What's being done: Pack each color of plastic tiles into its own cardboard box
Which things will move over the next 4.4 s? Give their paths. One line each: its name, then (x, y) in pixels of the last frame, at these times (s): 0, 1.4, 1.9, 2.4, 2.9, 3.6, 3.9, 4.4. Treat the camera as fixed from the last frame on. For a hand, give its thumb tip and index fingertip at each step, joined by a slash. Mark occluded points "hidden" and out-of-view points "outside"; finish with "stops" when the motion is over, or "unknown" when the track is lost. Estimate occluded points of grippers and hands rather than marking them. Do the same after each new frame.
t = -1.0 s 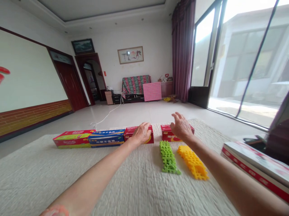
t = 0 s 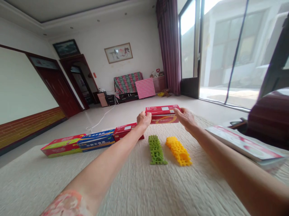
red cardboard box with yellow swoosh: (163, 115) (95, 191) (98, 192) (96, 196) (102, 194) (99, 211) (102, 213) (93, 211)
left hand: (149, 114)/(150, 116) (78, 199)/(80, 176) (83, 201)/(84, 173) (80, 202)/(84, 174) (83, 206)/(85, 176) (70, 202)/(76, 185) (73, 204)/(81, 188) (76, 205)/(83, 188)
right hand: (175, 109)/(175, 112) (127, 187)/(131, 160) (126, 186)/(132, 157) (122, 183)/(130, 162) (135, 164)/(137, 171) (138, 165)/(139, 168) (137, 169)/(141, 172) (121, 194)/(127, 166)

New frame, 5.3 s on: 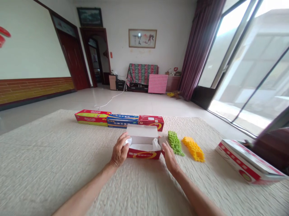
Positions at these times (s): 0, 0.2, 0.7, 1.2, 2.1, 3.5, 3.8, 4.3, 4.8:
green square plastic tile: hidden hidden hidden hidden (184, 147) hidden (152, 140) (138, 141) (138, 147)
right hand: (164, 143)/(158, 137) (164, 146)/(161, 140) (165, 147)/(161, 142) (180, 152)/(176, 145) (181, 149)/(178, 142) unknown

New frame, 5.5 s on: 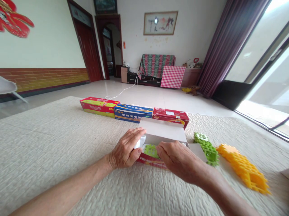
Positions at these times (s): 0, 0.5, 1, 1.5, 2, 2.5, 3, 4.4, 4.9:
green perforated plastic tile: hidden hidden (209, 155) (211, 141) (151, 147) (150, 149) stops
green square plastic tile: hidden hidden hidden hidden hidden hidden (208, 151) (213, 152) (168, 148)
right hand: (166, 152)/(165, 158) (189, 133)/(187, 143) (215, 154)/(210, 148) (212, 138)/(212, 135) (156, 141)/(156, 143) (191, 132)/(192, 135) (214, 149)/(209, 145) (211, 158)/(211, 151) (174, 157)/(172, 150)

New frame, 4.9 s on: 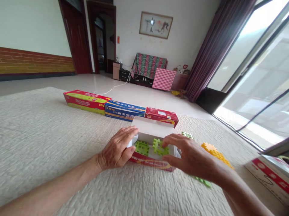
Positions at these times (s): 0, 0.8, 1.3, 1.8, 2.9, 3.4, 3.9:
green square plastic tile: (160, 147) (161, 155) (159, 154) (160, 154) (160, 154) (160, 154) hidden
green frame-shaped plastic tile: hidden hidden hidden hidden (194, 144) (175, 120) (159, 151)
right hand: (165, 156)/(164, 148) (171, 153)/(165, 153) (169, 154)/(169, 155) (172, 140)/(172, 144) (197, 141)/(197, 140) (177, 119)/(178, 119) (164, 145)/(165, 146)

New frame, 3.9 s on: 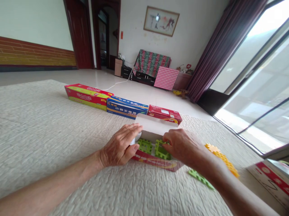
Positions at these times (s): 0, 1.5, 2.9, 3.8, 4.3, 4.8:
green lattice plastic tile: hidden hidden hidden (195, 143) (195, 146) (195, 159)
right hand: (168, 144)/(168, 145) (170, 147)/(175, 155) unknown

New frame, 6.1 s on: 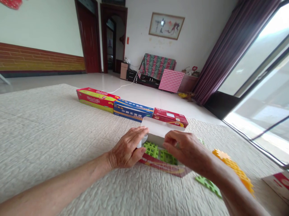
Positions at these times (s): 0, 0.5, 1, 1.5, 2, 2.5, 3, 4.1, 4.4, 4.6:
green lattice plastic tile: hidden hidden hidden hidden (198, 142) (205, 135) (176, 154) (171, 157) (171, 157) hidden
small green plastic tile: hidden hidden hidden hidden hidden hidden hidden (199, 145) (190, 129) (161, 143)
right hand: (165, 143)/(167, 146) (158, 146)/(161, 156) (158, 147)/(160, 157) (159, 148)/(161, 157) (201, 141)/(194, 133) (201, 137)/(198, 132) (178, 162)/(169, 146) (203, 148)/(197, 142) (194, 138)/(189, 129) (169, 152)/(161, 140)

